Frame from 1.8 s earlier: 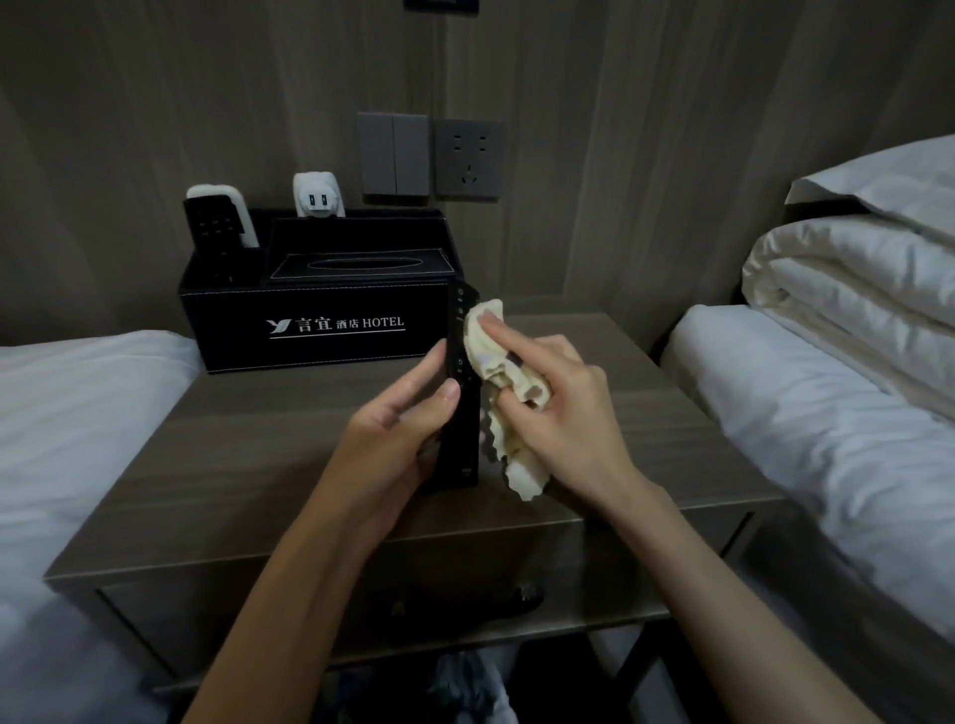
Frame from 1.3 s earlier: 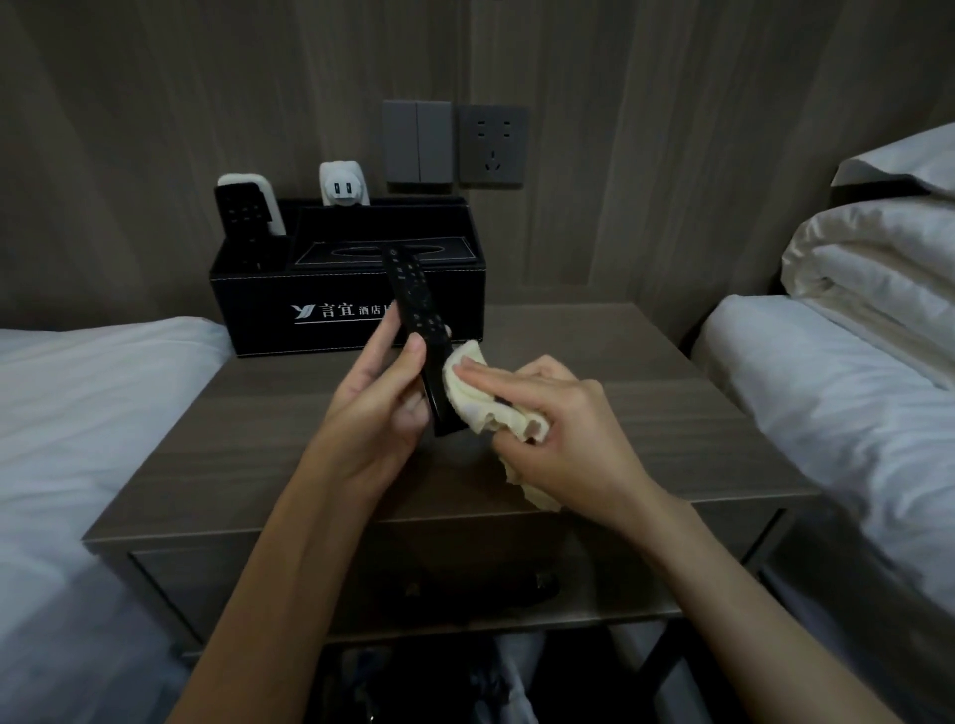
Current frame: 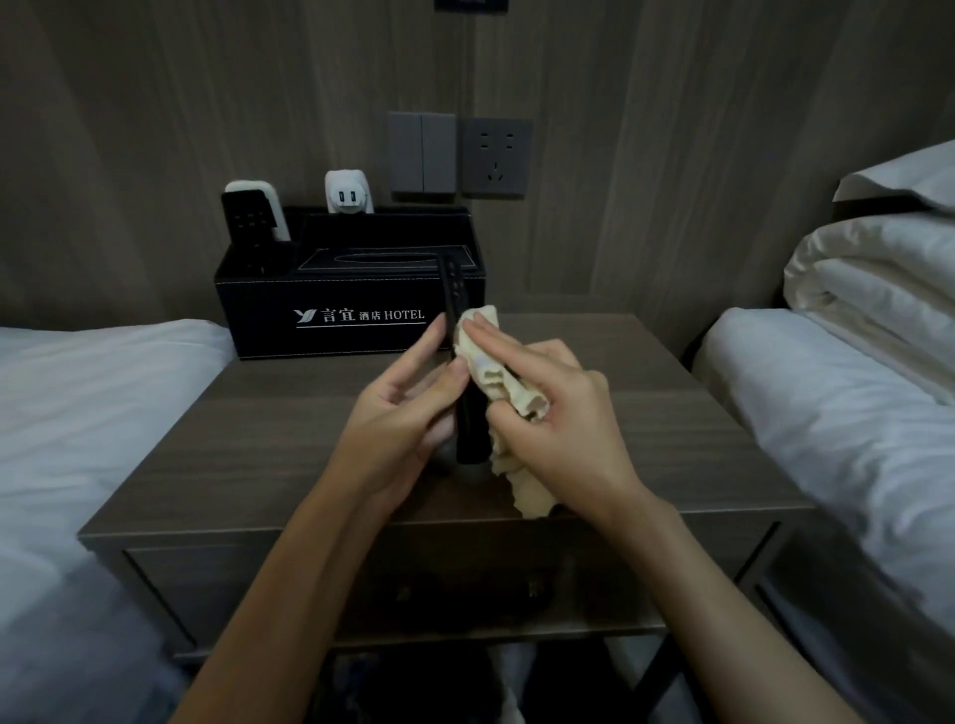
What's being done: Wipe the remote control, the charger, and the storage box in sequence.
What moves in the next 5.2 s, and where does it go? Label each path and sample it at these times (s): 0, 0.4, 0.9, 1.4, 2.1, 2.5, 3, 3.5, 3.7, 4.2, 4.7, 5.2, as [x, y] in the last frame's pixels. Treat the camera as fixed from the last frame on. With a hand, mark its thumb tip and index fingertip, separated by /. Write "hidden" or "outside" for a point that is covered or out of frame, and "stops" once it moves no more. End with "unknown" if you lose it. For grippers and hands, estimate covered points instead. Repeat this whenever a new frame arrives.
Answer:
slim black remote control: [464, 358] [393, 339] [385, 335] [422, 344] [417, 359] [471, 393] [473, 386] [383, 339] [374, 333] [438, 342] [423, 351] [434, 360]
pale yellow spotted cloth: [506, 394] [475, 422] [515, 403] [601, 421] [521, 400] [558, 338] [514, 387] [488, 441] [518, 416] [595, 424] [595, 424] [534, 384]
left hand: [468, 377]/[461, 319] [404, 341]/[383, 300] [402, 343]/[363, 294] [426, 348]/[420, 317] [411, 351]/[389, 307] [465, 378]/[451, 325] [464, 375]/[454, 316] [375, 331]/[343, 283] [366, 327]/[331, 277] [424, 340]/[395, 294] [434, 352]/[401, 292] [431, 357]/[414, 288]
right hand: [491, 400]/[469, 315] [466, 435]/[427, 363] [517, 422]/[481, 352] [465, 391]/[484, 346] [499, 420]/[507, 378] [552, 341]/[538, 261] [506, 391]/[494, 304] [503, 444]/[451, 390] [519, 433]/[483, 367] [453, 415]/[453, 346] [455, 405]/[453, 351] [522, 383]/[506, 333]

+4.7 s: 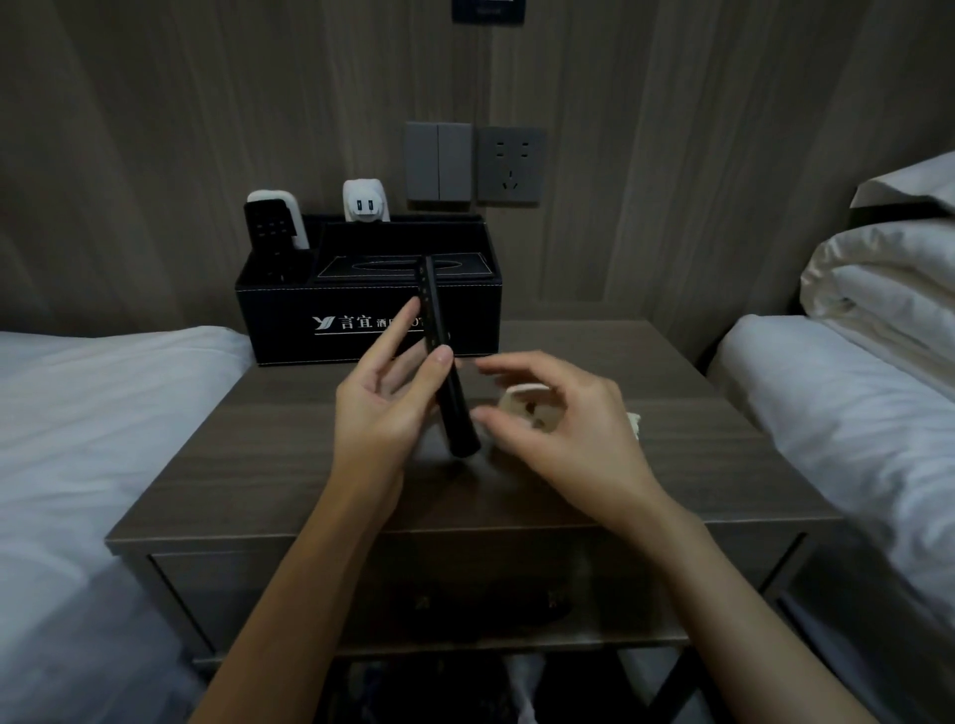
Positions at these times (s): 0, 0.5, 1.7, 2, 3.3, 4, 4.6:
slim black remote control: [445, 358] [455, 367] [412, 344] [390, 356] [356, 358] [411, 339] [447, 378]
pale yellow spotted cloth: [540, 409] [555, 392] [479, 426] [482, 445] [463, 426] [560, 356] [516, 382]
left hand: [456, 359]/[422, 299] [453, 364]/[435, 296] [411, 349]/[383, 299] [377, 342]/[343, 302] [333, 345]/[326, 338] [435, 372]/[400, 286] [437, 409]/[451, 333]
right hand: [477, 412]/[475, 358] [542, 391]/[526, 340] [488, 442]/[430, 376] [484, 463]/[432, 402] [474, 456]/[432, 379] [556, 359]/[535, 286] [521, 397]/[489, 326]

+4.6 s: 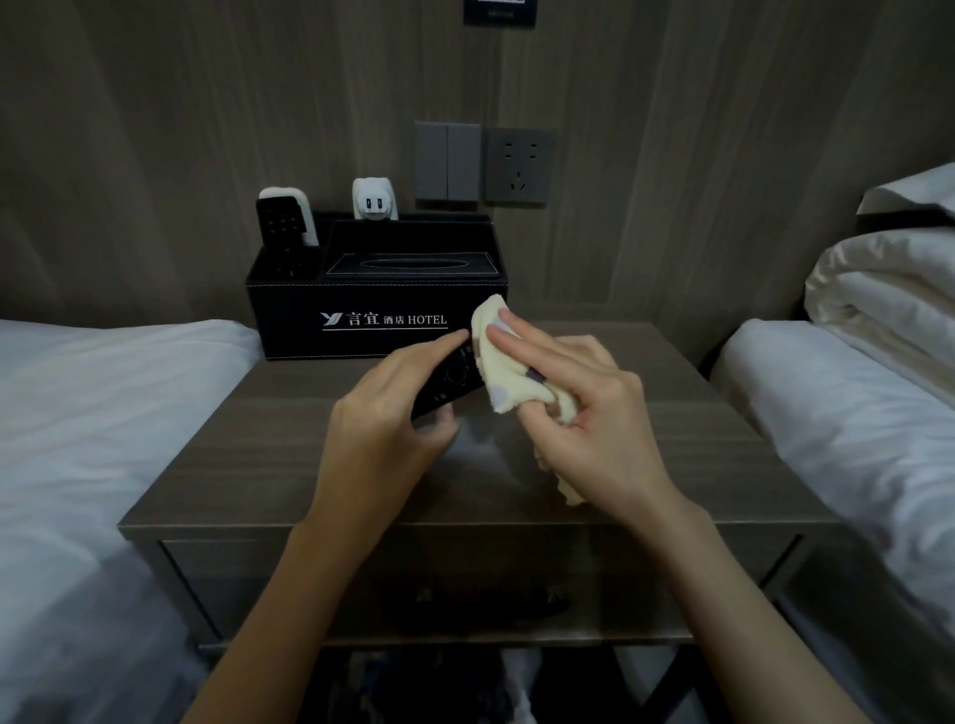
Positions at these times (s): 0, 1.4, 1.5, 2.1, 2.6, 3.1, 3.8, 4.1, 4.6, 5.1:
slim black remote control: [452, 376] [617, 320] [651, 338] [666, 377] stops
pale yellow spotted cloth: [521, 381] [585, 440] [585, 440] [562, 426] [548, 424] stops
black remote control with white labels: [282, 234] [282, 234] [282, 234] [282, 234] [282, 234] [282, 234] [275, 233] [277, 232] [358, 250] [450, 377]
left hand: [442, 405]/[458, 331] [546, 391]/[549, 342] [574, 433]/[587, 378] [569, 436]/[568, 389] [422, 369]/[411, 316] [299, 373]/[277, 320] [271, 365]/[264, 324] [266, 359]/[258, 316] [260, 287]/[257, 239] [434, 395]/[429, 306]
right hand: [525, 396]/[495, 326] [654, 338]/[659, 309] [683, 347]/[687, 325] [704, 375]/[702, 360] [619, 338]/[608, 311] [355, 265]/[345, 230] [255, 240]/[285, 202] [267, 220]/[293, 196] [348, 176]/[368, 147] [464, 297]/[470, 285]

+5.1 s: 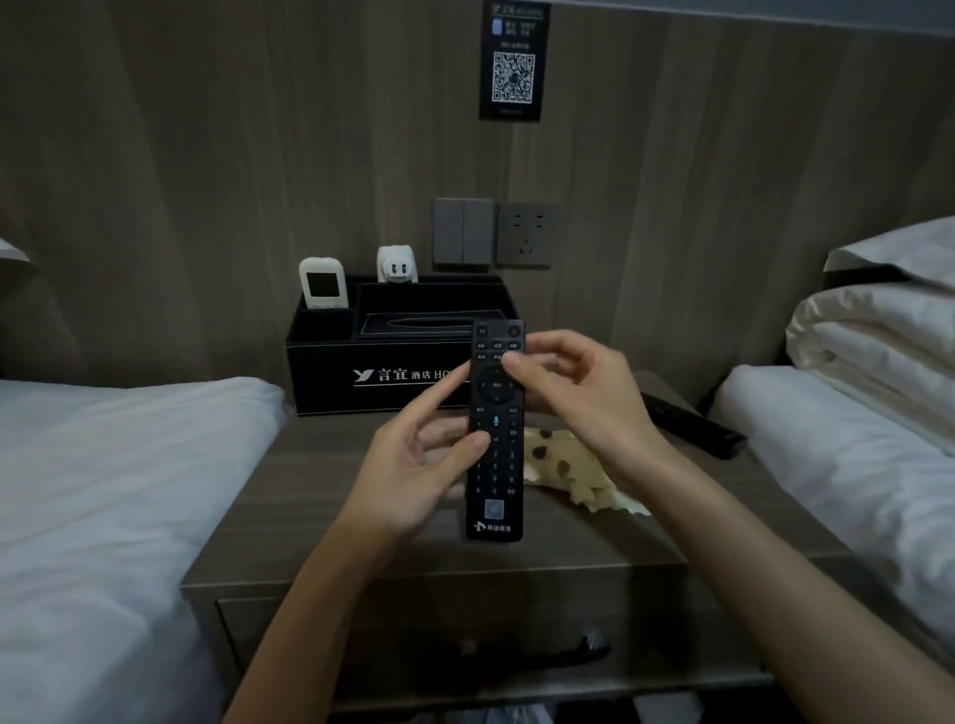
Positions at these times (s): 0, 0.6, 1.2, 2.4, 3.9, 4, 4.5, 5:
pale yellow spotted cloth: [575, 469] [543, 436] [536, 363] [500, 482] [499, 451] [500, 461] [543, 463] [637, 488]
black remote control with white labels: [495, 430] [454, 419] [521, 436] [412, 403] [450, 413] [442, 411] [405, 399] [455, 419]
left hand: [486, 448]/[474, 365] [451, 418]/[430, 369] [519, 431]/[515, 380] [405, 387]/[384, 351] [450, 393]/[426, 354] [439, 388]/[415, 351] [399, 380]/[379, 351] [455, 399]/[406, 360]
right hand: [509, 358]/[510, 346] [537, 435]/[525, 413] [547, 387]/[531, 333] [509, 500]/[469, 461] [500, 479]/[467, 419] [505, 490]/[468, 434] [547, 475]/[513, 441] [496, 470]/[490, 420]

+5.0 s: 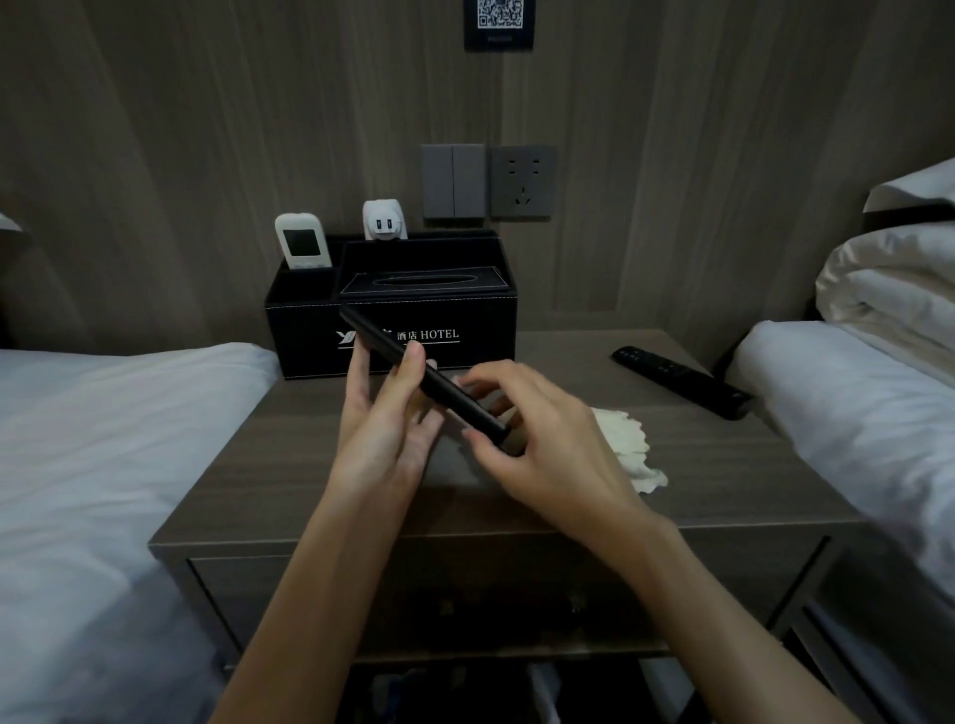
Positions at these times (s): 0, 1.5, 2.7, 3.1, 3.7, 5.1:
pale yellow spotted cloth: [618, 448] [512, 299] [519, 423] [525, 433] [507, 445] [473, 411]
black remote control with white labels: [427, 378] [485, 381] [386, 359] [437, 360] [407, 356] [379, 342]
left hand: [423, 356]/[380, 317] [480, 384]/[462, 322] [374, 348]/[343, 313] [427, 355]/[394, 317] [408, 352]/[376, 299] [377, 337]/[354, 299]
right hand: [468, 430]/[460, 377] [514, 325]/[496, 266] [521, 436]/[488, 378] [471, 436]/[466, 369] [483, 465]/[469, 432] [477, 431]/[431, 379]

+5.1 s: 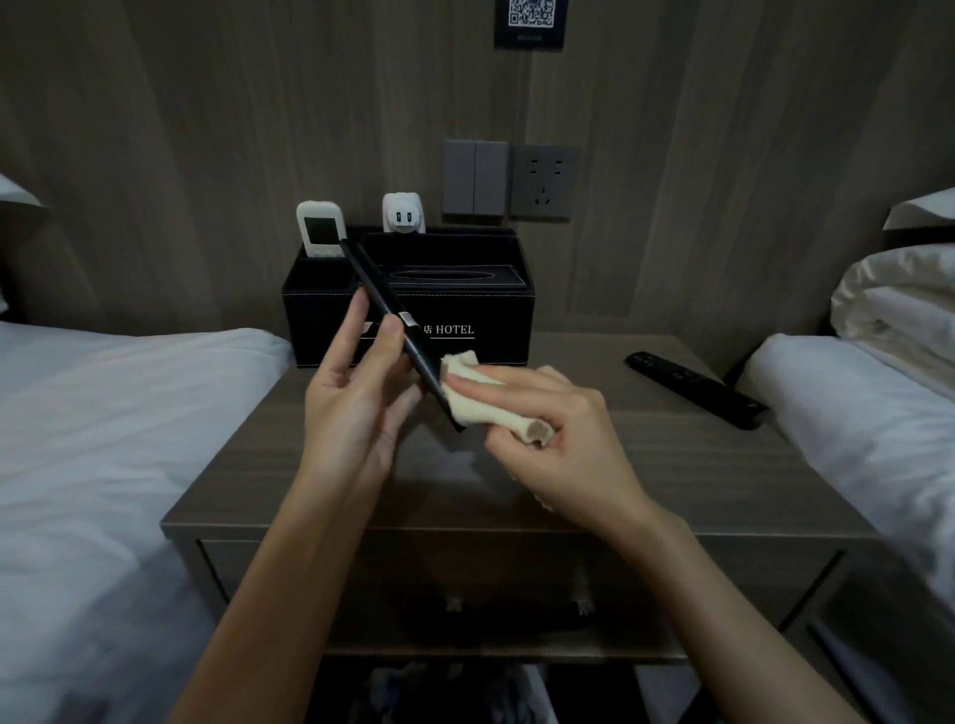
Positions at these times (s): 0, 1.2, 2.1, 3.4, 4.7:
pale yellow spotted cloth: [492, 406] [563, 458] [557, 447] [511, 433] [511, 433]
black remote control with white labels: [403, 331] [606, 346] [666, 398] [640, 393] hidden
white remote control with screen: [322, 234] [322, 234] [322, 234] [322, 234] [316, 176]
left hand: [398, 327]/[376, 288] [530, 387]/[525, 343] [560, 430]/[552, 397] [383, 413]/[382, 394] [292, 328]/[272, 279]
right hand: [496, 427]/[452, 372] [630, 357]/[634, 331] [694, 393]/[697, 379] [417, 303]/[412, 271] [339, 121]/[332, 108]

